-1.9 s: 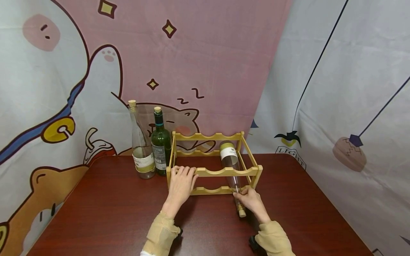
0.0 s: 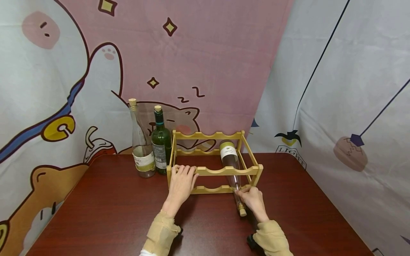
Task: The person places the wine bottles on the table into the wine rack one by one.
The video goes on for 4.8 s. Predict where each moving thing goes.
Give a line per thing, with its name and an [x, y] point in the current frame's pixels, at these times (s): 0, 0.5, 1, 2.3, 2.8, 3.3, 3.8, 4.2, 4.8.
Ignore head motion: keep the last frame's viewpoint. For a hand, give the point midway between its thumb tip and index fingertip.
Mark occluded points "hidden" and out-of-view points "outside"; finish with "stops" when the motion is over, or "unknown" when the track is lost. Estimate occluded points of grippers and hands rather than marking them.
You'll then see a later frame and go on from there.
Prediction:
left hand: [199, 171] [199, 172] [199, 172] [199, 172] [199, 172] [199, 172] [200, 171] [198, 169] [182, 157]
right hand: [240, 193] [241, 193] [241, 192] [245, 170] stops

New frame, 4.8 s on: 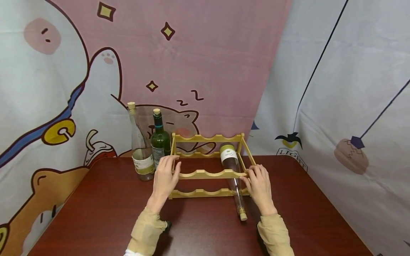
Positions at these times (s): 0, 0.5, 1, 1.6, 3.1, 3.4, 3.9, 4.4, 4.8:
left hand: [181, 160] [156, 144] [141, 132] [138, 126] [144, 131] [143, 132] [142, 133] [141, 135] [141, 137]

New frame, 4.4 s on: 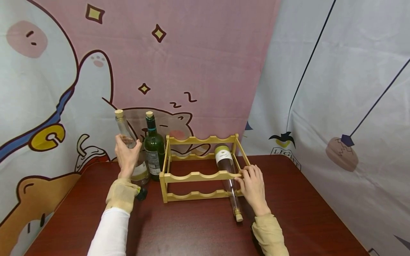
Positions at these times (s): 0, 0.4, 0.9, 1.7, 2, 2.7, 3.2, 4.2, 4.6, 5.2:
clear corked wine bottle with white and gold label: [133, 153] [133, 155] [132, 157] [135, 161] [136, 165] [142, 178] [148, 185] [170, 191] [177, 194] [185, 196]
left hand: [133, 139] [134, 141] [134, 141] [142, 145] [146, 151] [157, 166] [166, 173] [192, 182] [199, 186] [206, 191]
right hand: [240, 176] [240, 175] [240, 175] [240, 175] [240, 175] [240, 175] [237, 174] [214, 171] [213, 172] [216, 177]

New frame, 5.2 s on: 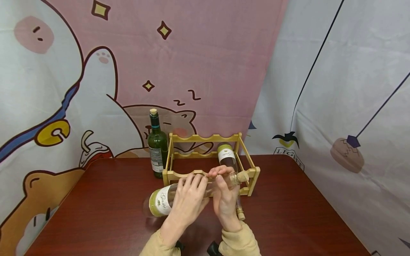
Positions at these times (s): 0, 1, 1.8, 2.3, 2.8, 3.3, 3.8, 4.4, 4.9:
clear corked wine bottle with white and gold label: [188, 193] [195, 196] [214, 187] [217, 186] [217, 186] [217, 186] [215, 186] [210, 182] [203, 179]
left hand: [209, 189] [215, 191] [212, 188] [209, 188] [208, 188] [205, 187] [202, 188] [198, 186] [191, 183]
right hand: [219, 175] [230, 181] [258, 175] [266, 175] [267, 175] [267, 175] [264, 173] [256, 164] [258, 164]

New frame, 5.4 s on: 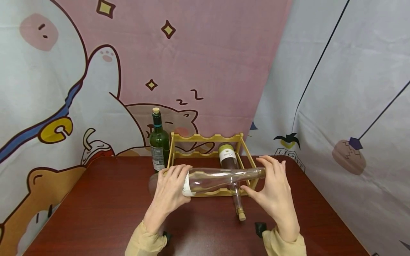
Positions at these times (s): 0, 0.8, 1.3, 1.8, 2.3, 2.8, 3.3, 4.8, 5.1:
clear corked wine bottle with white and gold label: [206, 181] [209, 185] [210, 186] [211, 187] [210, 187] [212, 187] [217, 189] [231, 208] [234, 209]
left hand: [192, 183] [196, 186] [198, 182] [201, 181] [199, 181] [200, 183] [205, 186] [187, 178] [186, 179]
right hand: [253, 175] [241, 182] [240, 188] [241, 197] [244, 198] [245, 197] [253, 200] [268, 228] [270, 232]

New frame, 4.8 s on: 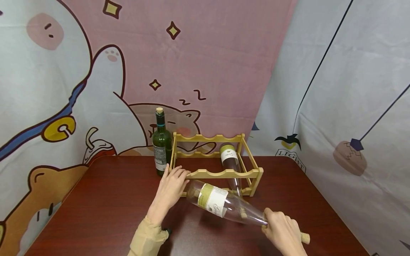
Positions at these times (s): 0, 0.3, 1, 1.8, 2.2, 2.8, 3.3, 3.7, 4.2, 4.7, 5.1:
clear corked wine bottle with white and gold label: [234, 208] [237, 209] [240, 209] [236, 205] [232, 202] [225, 198] [220, 193] [215, 190] [214, 186] [212, 184] [212, 181]
right hand: [271, 227] [273, 231] [274, 238] [267, 238] [261, 236] [252, 230] [246, 226] [239, 223] [231, 219] [225, 214] [220, 210]

